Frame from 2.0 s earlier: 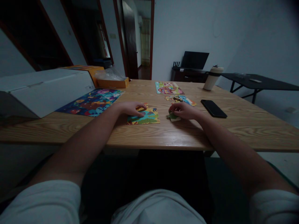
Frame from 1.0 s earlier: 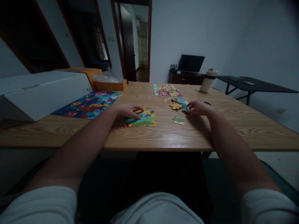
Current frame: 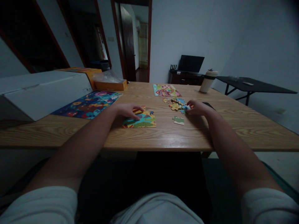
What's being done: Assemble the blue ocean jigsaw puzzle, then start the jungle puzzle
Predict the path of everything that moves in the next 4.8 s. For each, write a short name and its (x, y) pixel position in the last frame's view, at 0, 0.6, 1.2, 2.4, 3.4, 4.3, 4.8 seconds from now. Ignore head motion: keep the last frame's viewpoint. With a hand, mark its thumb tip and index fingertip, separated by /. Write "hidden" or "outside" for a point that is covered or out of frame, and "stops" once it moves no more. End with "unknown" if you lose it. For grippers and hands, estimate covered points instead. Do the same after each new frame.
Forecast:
right hand: (187, 112)/(186, 107) (182, 110)/(179, 104) (189, 107)/(186, 106) (182, 102)/(179, 100) (178, 105)/(180, 105) (180, 105)/(183, 105) (179, 105)/(178, 107)

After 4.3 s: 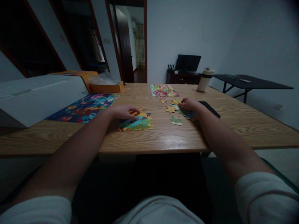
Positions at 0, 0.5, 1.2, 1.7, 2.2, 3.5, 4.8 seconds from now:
orange patterned jigsaw piece: hidden hidden (172, 106) (172, 106) (173, 106) (142, 111) (141, 113)
right hand: (178, 105)/(181, 105) (177, 105)/(176, 107) (177, 107)/(178, 99) (178, 106)/(179, 102) (176, 108)/(176, 107) (144, 110)/(145, 111) (166, 94)/(166, 93)

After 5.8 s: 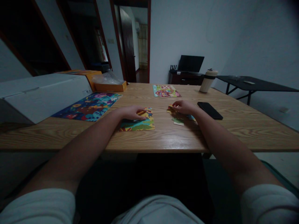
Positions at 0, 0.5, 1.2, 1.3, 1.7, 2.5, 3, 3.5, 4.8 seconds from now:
yellow jigsaw piece with red spots: (172, 111) (172, 111) (172, 111) (172, 111) (172, 110) (170, 111) (173, 109) (158, 117) (155, 116)
orange and yellow jigsaw piece: (173, 108) (158, 117) (185, 104) (185, 103) hidden hidden hidden hidden hidden
right hand: (172, 109)/(172, 108) (161, 121)/(158, 116) (182, 107)/(186, 102) (181, 108)/(184, 103) (171, 115)/(172, 111) (172, 106)/(172, 105) (174, 104)/(173, 104) (156, 116)/(154, 105) (157, 118)/(154, 116)

